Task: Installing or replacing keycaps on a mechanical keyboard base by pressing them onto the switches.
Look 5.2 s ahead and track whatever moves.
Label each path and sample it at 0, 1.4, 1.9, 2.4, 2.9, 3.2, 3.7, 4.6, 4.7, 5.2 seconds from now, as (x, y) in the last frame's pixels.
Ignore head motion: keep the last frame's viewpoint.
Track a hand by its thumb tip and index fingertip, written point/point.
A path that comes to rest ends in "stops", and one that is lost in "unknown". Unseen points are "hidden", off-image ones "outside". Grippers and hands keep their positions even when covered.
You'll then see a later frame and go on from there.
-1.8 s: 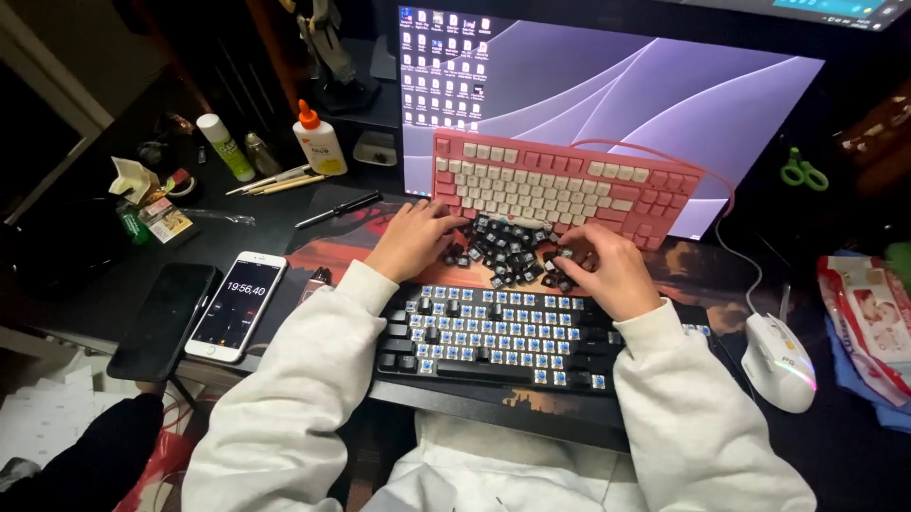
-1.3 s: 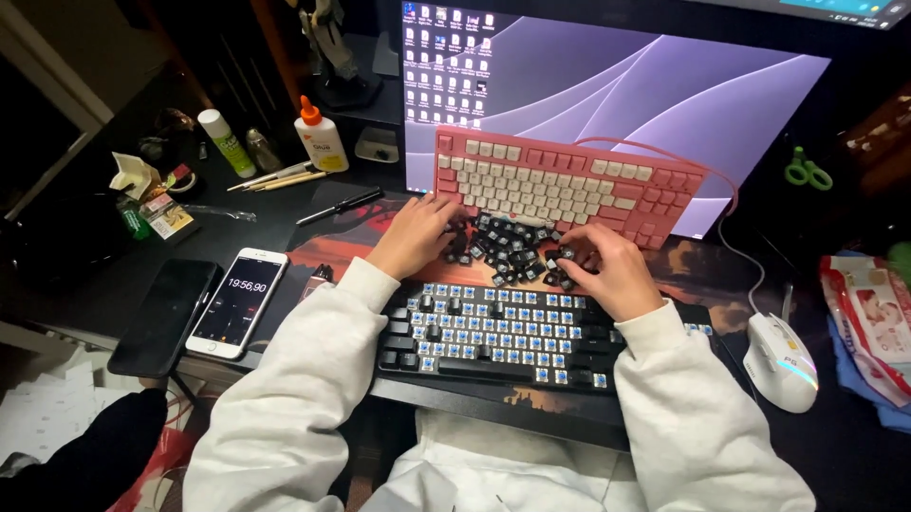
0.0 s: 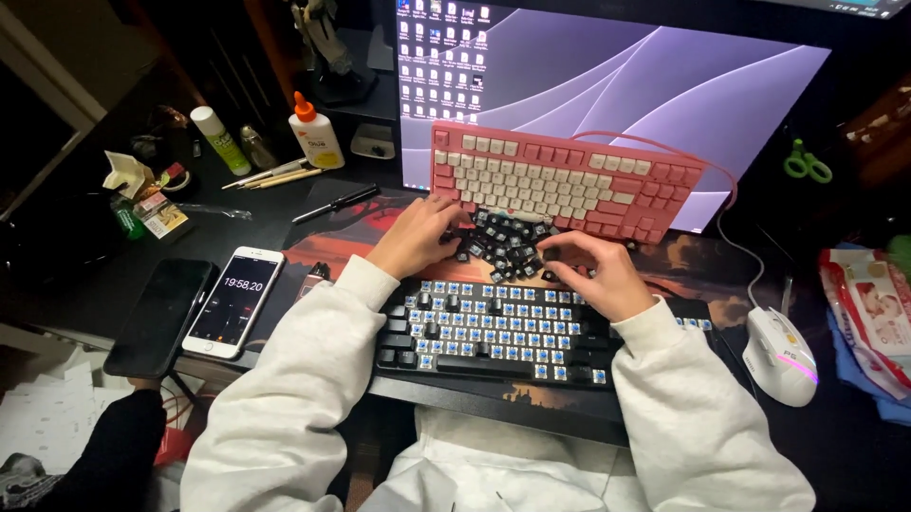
black keycap: hidden (456, 237) (513, 336) (639, 371) (607, 377) stops
left hand: (456, 241)/(464, 224) (491, 260)/(472, 239) (527, 358)/(502, 333) (428, 297)/(430, 276) (413, 278)/(410, 277) stops
right hand: (553, 265)/(541, 240) (523, 291)/(518, 252) (516, 350)/(514, 330) (632, 379)/(632, 360) (608, 383)/(605, 367) (607, 383)/(605, 370) (605, 391)/(607, 382) stops

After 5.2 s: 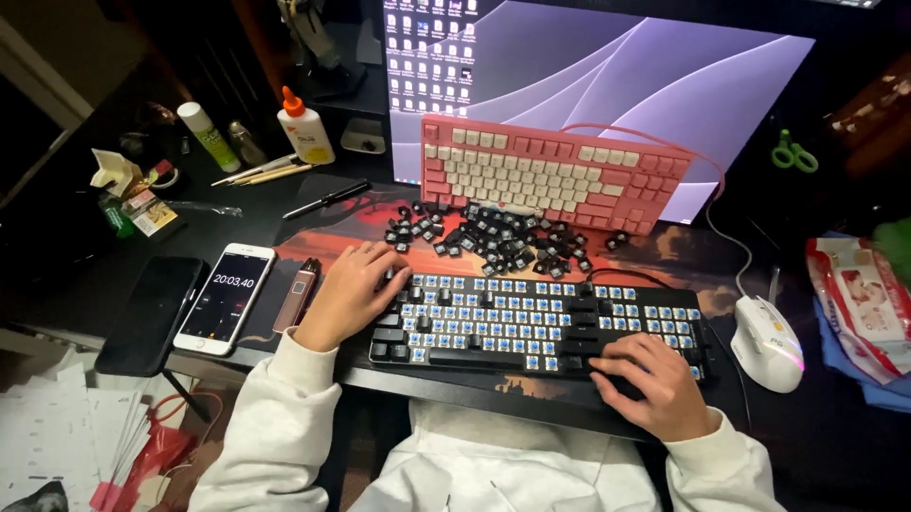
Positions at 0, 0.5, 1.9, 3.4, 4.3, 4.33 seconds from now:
black keycap: (595, 366) (629, 353) hidden hidden hidden hidden
left hand: (408, 274)/(403, 272) (408, 274)/(402, 271) (397, 262)/(391, 266) (425, 371)/(424, 262) (395, 377)/(412, 266) (395, 376)/(413, 266)
right hand: (594, 376)/(599, 369) (620, 353)/(632, 353) (685, 352)/(668, 352) (721, 361)/(711, 338) (698, 317)/(694, 285) (698, 315)/(695, 282)

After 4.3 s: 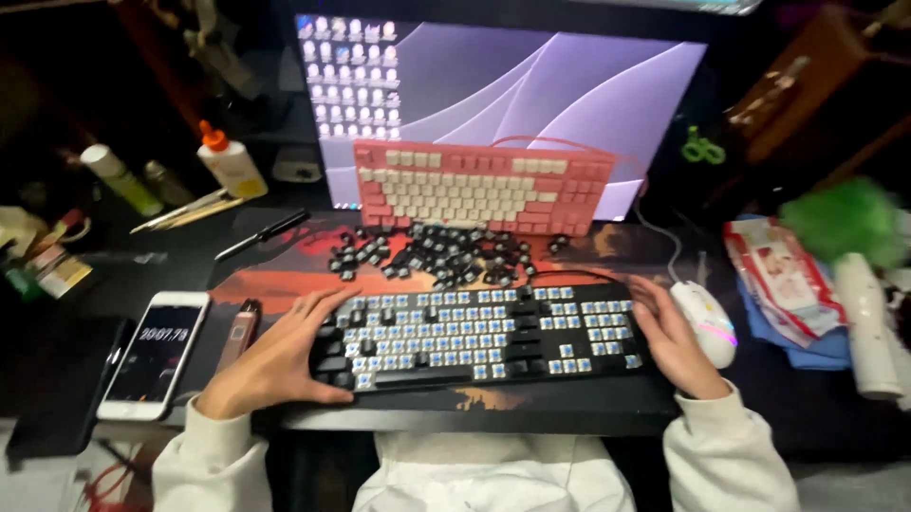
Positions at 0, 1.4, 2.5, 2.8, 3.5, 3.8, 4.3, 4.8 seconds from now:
black keycap: hidden (478, 261) (564, 300) (559, 301) (557, 301) stops
left hand: (351, 409)/(358, 293) (355, 405)/(357, 291) (357, 400)/(354, 290) (359, 400)/(355, 290) (356, 395)/(350, 286) (343, 308)/(337, 257) (388, 259)/(392, 257) (397, 261)/(399, 249)
right hand: (638, 304)/(631, 274) (482, 273)/(482, 262) (561, 309)/(558, 296) (559, 311)/(560, 300) (559, 310)/(559, 301) (558, 306)/(559, 302) (555, 308)/(559, 302) (543, 274)/(540, 273)

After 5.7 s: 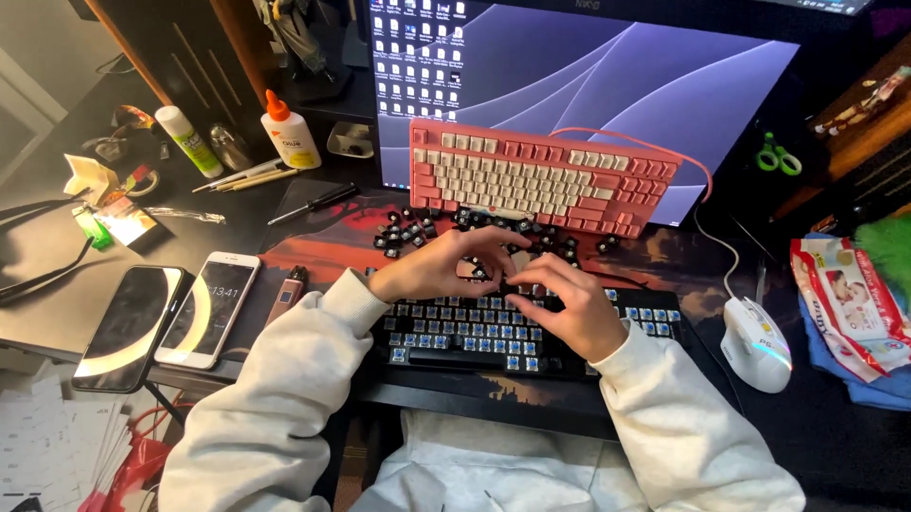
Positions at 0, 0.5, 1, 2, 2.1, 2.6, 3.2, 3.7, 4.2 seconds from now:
black keycap: (480, 272) (508, 282) (504, 285) (515, 310) (515, 310) (506, 301) hidden hidden hidden
left hand: (495, 291)/(530, 241) (501, 292)/(534, 258) (500, 289)/(523, 265) (497, 314)/(512, 311) (495, 315)/(513, 311) (498, 303)/(508, 301) (403, 228)/(407, 218) (435, 248)/(439, 239) (452, 249)/(455, 243)
right hand: (509, 294)/(507, 279) (514, 291)/(507, 283) (507, 301)/(504, 283) (551, 320)/(548, 309) (550, 322)/(546, 311) (545, 314)/(543, 303) (534, 322)/(536, 313) stops

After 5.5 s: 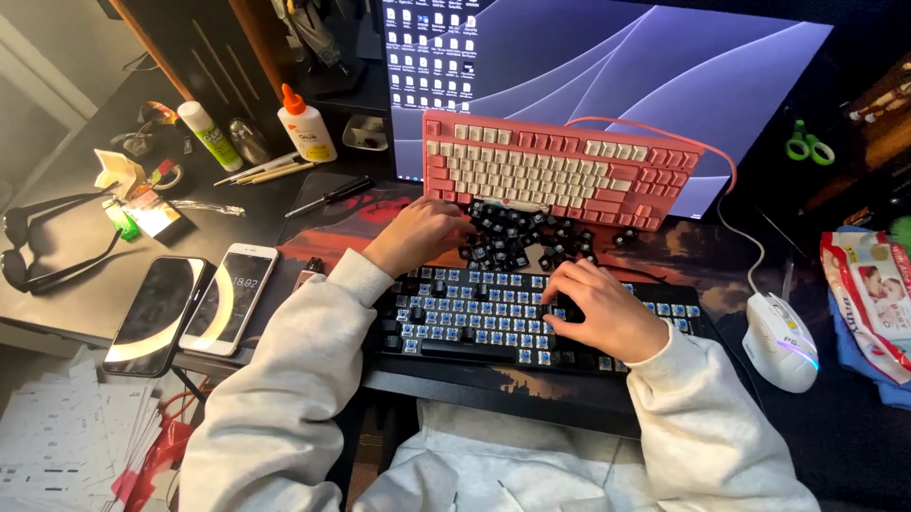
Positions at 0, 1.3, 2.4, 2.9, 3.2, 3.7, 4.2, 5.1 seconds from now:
white gaming mouse: (781, 343) (781, 343) (781, 343) (781, 343) (781, 343) (787, 341) (776, 327) (764, 329)
black keycap: (464, 228) (425, 302) stops
left hand: (462, 244)/(469, 234) (418, 310)/(426, 296) (421, 303)/(427, 307) (432, 308)/(429, 306) (433, 309)/(434, 305) (425, 307)/(427, 306) stops
right hand: (548, 318)/(549, 311) (549, 320)/(551, 313) (549, 320)/(552, 312) (545, 321)/(549, 313) (549, 322)/(548, 304) (764, 324)/(787, 305) (756, 334)/(769, 300) (745, 338)/(753, 303)

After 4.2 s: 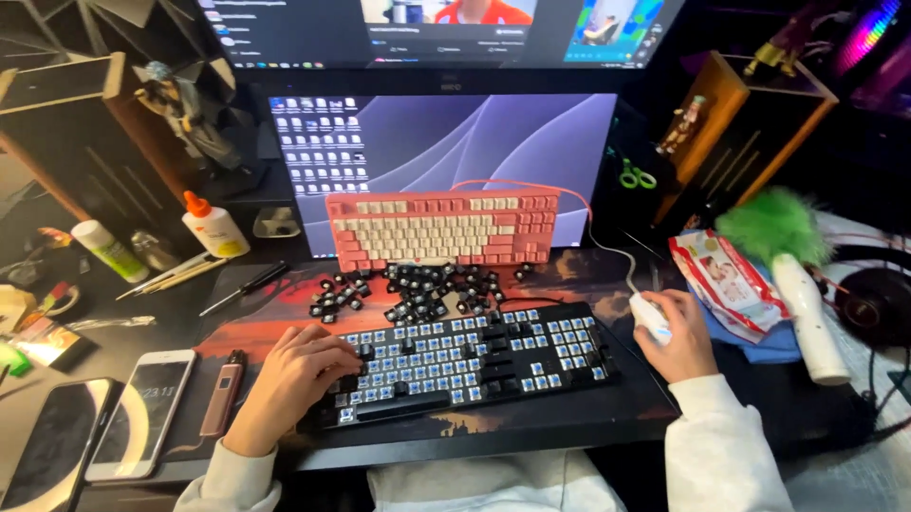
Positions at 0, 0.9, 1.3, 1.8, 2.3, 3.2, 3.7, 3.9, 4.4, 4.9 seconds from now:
left hand: (354, 369)/(355, 371) (352, 367)/(352, 369) (351, 364)/(355, 368) (344, 360)/(353, 362) (352, 373)/(355, 357) (355, 370)/(358, 365) (349, 361)/(355, 360) (342, 356)/(353, 357) (358, 372)/(358, 355) (373, 373)/(371, 358)

